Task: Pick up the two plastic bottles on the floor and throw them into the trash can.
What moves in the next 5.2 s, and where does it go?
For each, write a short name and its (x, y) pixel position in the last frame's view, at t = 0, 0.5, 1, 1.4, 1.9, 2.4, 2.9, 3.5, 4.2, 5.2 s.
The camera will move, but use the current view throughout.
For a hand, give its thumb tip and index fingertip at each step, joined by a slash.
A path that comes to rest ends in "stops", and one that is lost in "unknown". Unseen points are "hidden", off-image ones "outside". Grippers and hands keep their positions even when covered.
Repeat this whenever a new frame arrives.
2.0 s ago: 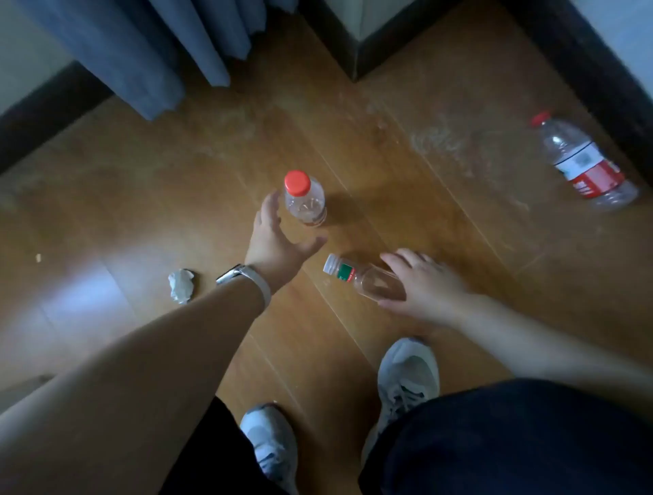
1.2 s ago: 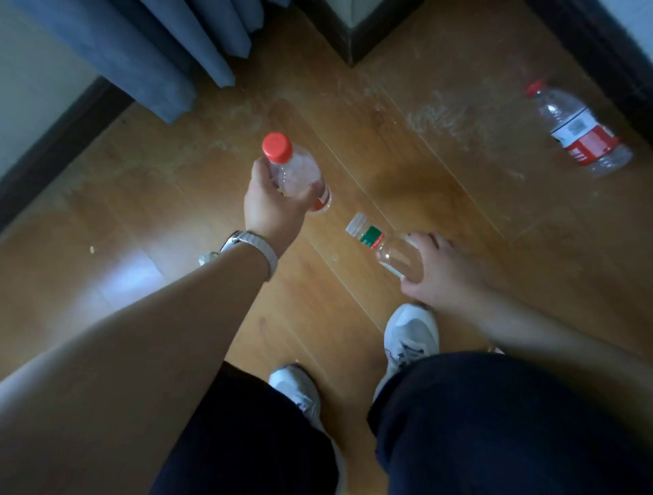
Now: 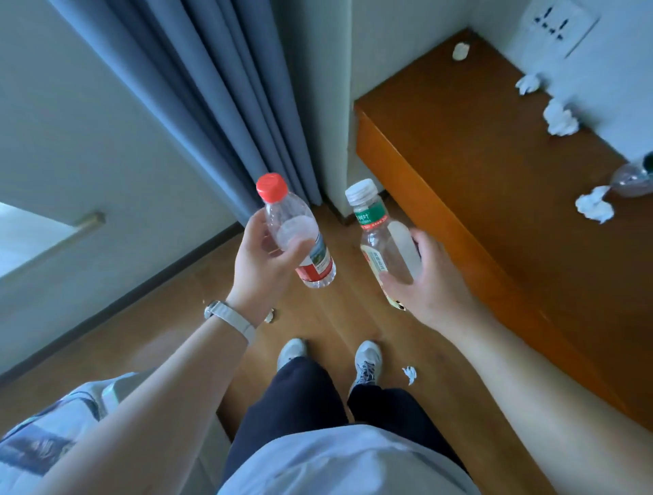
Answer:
red-capped clear bottle with scenic label: (298, 234) (305, 188) (438, 282) outside hidden hidden hidden hidden hidden hidden
white-capped clear bottle with green neck band: (388, 248) (385, 214) (509, 416) outside hidden hidden hidden hidden hidden hidden
left hand: (309, 239)/(286, 213) (311, 189)/(292, 158) (448, 294)/(458, 246) outside unknown
right hand: (378, 275)/(401, 232) (373, 243)/(410, 211) (467, 405)/(540, 414) outside unknown

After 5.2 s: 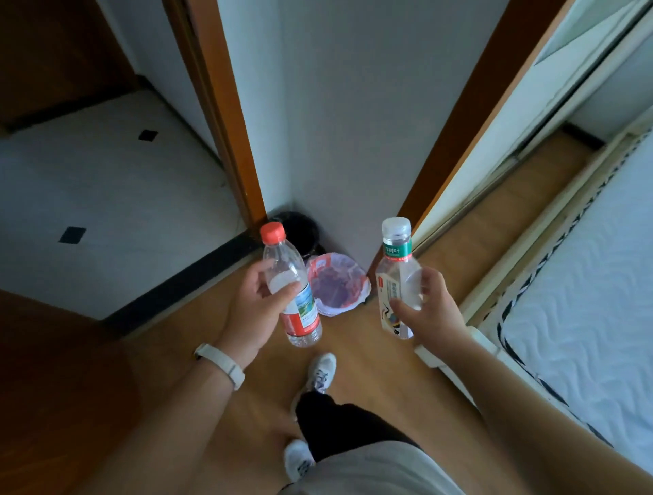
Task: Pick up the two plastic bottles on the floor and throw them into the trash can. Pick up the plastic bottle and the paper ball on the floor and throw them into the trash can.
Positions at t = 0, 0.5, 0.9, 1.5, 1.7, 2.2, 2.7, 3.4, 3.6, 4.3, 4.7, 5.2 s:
red-capped clear bottle with scenic label: (291, 287) (302, 205) (320, 201) (318, 230) (326, 246) (331, 273) (330, 265) hidden hidden hidden hidden hidden
white-capped clear bottle with green neck band: (399, 281) (378, 190) (373, 189) (345, 225) (346, 242) (340, 266) (340, 256) (340, 256) (340, 256) hidden hidden hidden
left hand: (298, 283)/(282, 262) (309, 206)/(295, 188) (327, 205)/(322, 188) (321, 233)/(320, 222) (329, 250)/(327, 240) (334, 279)/(331, 269) (330, 269)/(335, 262) (338, 214)/(348, 211) (348, 204)/(361, 203) (504, 299)/(523, 293) outside outside
right hand: (391, 301)/(415, 271) (363, 235)/(383, 221) (362, 237)/(381, 231) (337, 261)/(358, 263) (340, 274)/(357, 272) (336, 286)/(353, 286) (338, 284)/(352, 279) (355, 235)/(368, 242) (365, 221)/(383, 227) (530, 343)/(556, 350) outside outside

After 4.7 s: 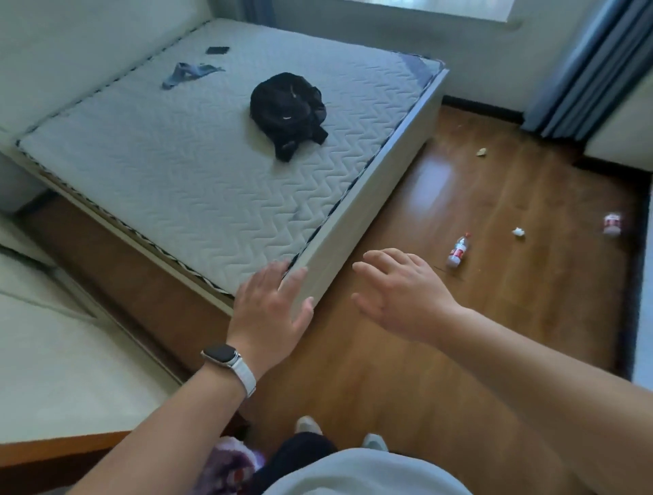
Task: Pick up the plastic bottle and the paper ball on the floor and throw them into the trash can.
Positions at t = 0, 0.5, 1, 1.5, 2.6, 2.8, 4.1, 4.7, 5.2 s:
left hand: (307, 301)/(299, 274) (355, 201)/(357, 185) (364, 139)/(371, 124) (410, 109)/(415, 97) (513, 81)/(522, 77) (514, 73)/(524, 66) (528, 149)/(516, 152) (475, 232)/(464, 227) (473, 246)/(461, 239)
right hand: (358, 296)/(362, 273) (415, 209)/(429, 198) (420, 148)/(440, 147) (463, 119)/(478, 123) (563, 92)/(573, 105) (561, 82)/(573, 90) (576, 152)/(576, 150) (516, 226)/(518, 221) (514, 236)/(516, 232)

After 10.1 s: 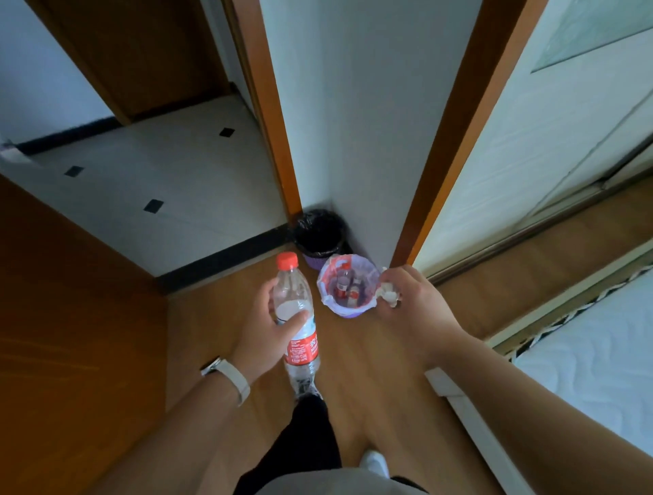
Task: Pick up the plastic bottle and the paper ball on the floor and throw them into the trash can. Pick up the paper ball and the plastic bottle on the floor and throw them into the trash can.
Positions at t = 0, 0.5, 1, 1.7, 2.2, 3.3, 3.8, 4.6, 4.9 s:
red-capped clear bottle with red and white label: (296, 318) (283, 235) (307, 245) (325, 276) (338, 277) (338, 277) hidden hidden hidden
crumpled white paper ball: (388, 294) (344, 224) (346, 225) (333, 235) (313, 235) hidden hidden hidden hidden
left hand: (308, 312)/(287, 281) (286, 223)/(273, 206) (311, 235)/(302, 220) (327, 269)/(317, 263) (312, 255)/(305, 254) (311, 181)/(317, 160) (524, 317)/(540, 285) unknown
right hand: (369, 302)/(377, 277) (336, 238)/(339, 224) (344, 232)/(344, 223) (332, 239)/(332, 233) (323, 239)/(325, 234) (355, 192)/(372, 178) (612, 416)/(639, 394) unknown

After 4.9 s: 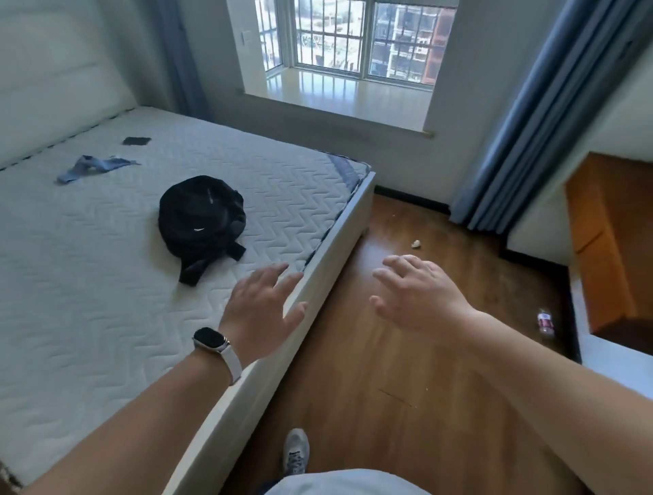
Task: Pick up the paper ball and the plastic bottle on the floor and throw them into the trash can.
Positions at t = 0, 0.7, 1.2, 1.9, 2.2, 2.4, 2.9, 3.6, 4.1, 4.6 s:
small off-white paper ball: (416, 244) (416, 244) (416, 244) (416, 244) (416, 244) (416, 244) (416, 244) (416, 244) (440, 254) (467, 264)
left hand: (303, 305)/(296, 279) (356, 221)/(358, 210) (447, 187)/(446, 179) (483, 166)/(484, 162) (481, 167)/(485, 162) (478, 164)/(481, 161) (477, 174)/(477, 173) (436, 241)/(435, 237) (418, 248)/(418, 247) (467, 262)/(471, 262)
right hand: (376, 302)/(385, 286) (416, 227)/(429, 226) (497, 201)/(504, 206) (532, 175)/(534, 182) (524, 167)/(528, 171) (519, 158)/(523, 164) (510, 171)/(513, 178) (473, 241)/(474, 243) (459, 254)/(461, 256) (484, 273)/(490, 273)

